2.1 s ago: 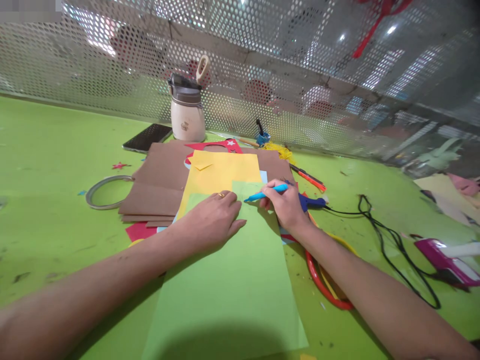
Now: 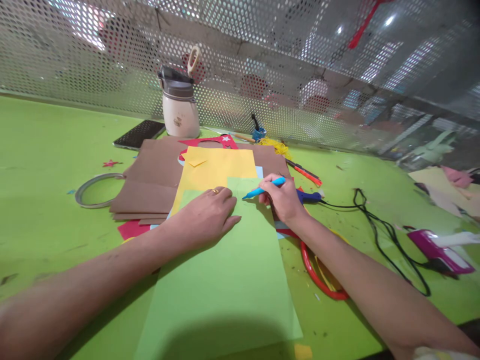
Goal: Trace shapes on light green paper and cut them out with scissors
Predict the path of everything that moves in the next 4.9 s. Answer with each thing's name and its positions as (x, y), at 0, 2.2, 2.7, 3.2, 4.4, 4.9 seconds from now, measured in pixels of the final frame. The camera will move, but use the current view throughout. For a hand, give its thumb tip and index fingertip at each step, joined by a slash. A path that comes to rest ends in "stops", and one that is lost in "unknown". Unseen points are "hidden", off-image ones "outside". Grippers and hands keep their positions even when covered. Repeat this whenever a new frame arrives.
blue pen: (264, 188) (266, 189) (266, 188) (270, 183) (261, 194) (256, 194)
light green paper sheet: (223, 264) (223, 264) (223, 264) (223, 264) (209, 268) (210, 263)
right hand: (256, 181)/(253, 181) (258, 181)/(255, 182) (258, 180)/(256, 182) (263, 174)/(260, 179) (256, 188)/(253, 191) (252, 188)/(250, 194)

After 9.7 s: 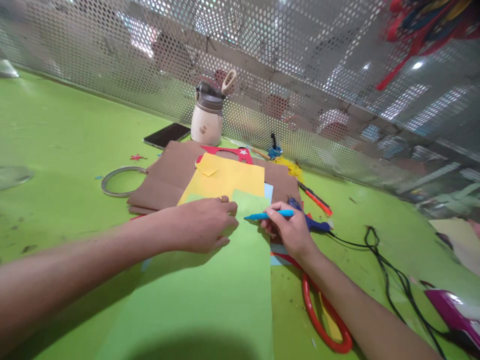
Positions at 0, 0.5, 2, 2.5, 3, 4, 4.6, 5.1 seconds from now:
blue pen: (269, 215) (269, 215) (283, 209) (274, 215) stops
right hand: (267, 209)/(264, 216) (266, 209)/(264, 216) (281, 202)/(279, 207) (270, 208)/(271, 216) stops

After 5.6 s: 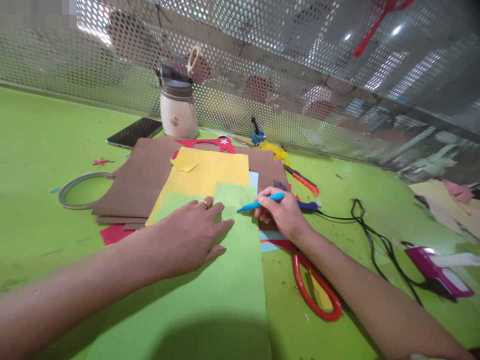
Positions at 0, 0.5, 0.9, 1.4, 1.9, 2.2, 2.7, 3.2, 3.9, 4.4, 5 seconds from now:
blue pen: (261, 203) (260, 204) (261, 203) (261, 203) (263, 201) (262, 202) (266, 200) (267, 200) (264, 201) (264, 201) (269, 197)
right hand: (256, 195)/(256, 202) (254, 196)/(254, 203) (254, 195)/(255, 203) (255, 195)/(255, 203) (257, 192)/(256, 200) (256, 193)/(256, 200) (260, 189)/(259, 198) (262, 188)/(260, 196) (258, 191)/(256, 198) (257, 192)/(256, 199) (265, 186)/(263, 194)

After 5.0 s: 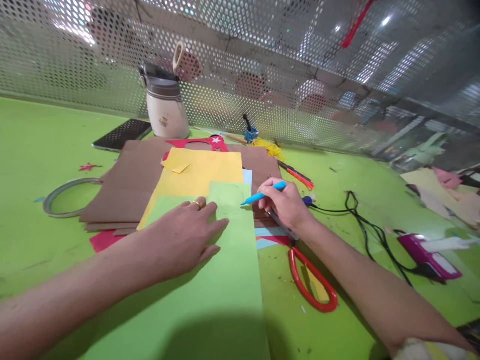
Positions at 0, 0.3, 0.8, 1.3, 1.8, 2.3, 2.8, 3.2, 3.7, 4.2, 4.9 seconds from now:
right hand: (258, 184)/(257, 192) (258, 184)/(257, 193) (256, 185)/(254, 191) (255, 188)/(257, 195) (251, 193)/(252, 198) (250, 195)/(252, 200) (250, 194)/(251, 199) (248, 194)/(250, 200) (255, 191)/(259, 197) (251, 195)/(256, 201) (250, 198)/(254, 203)

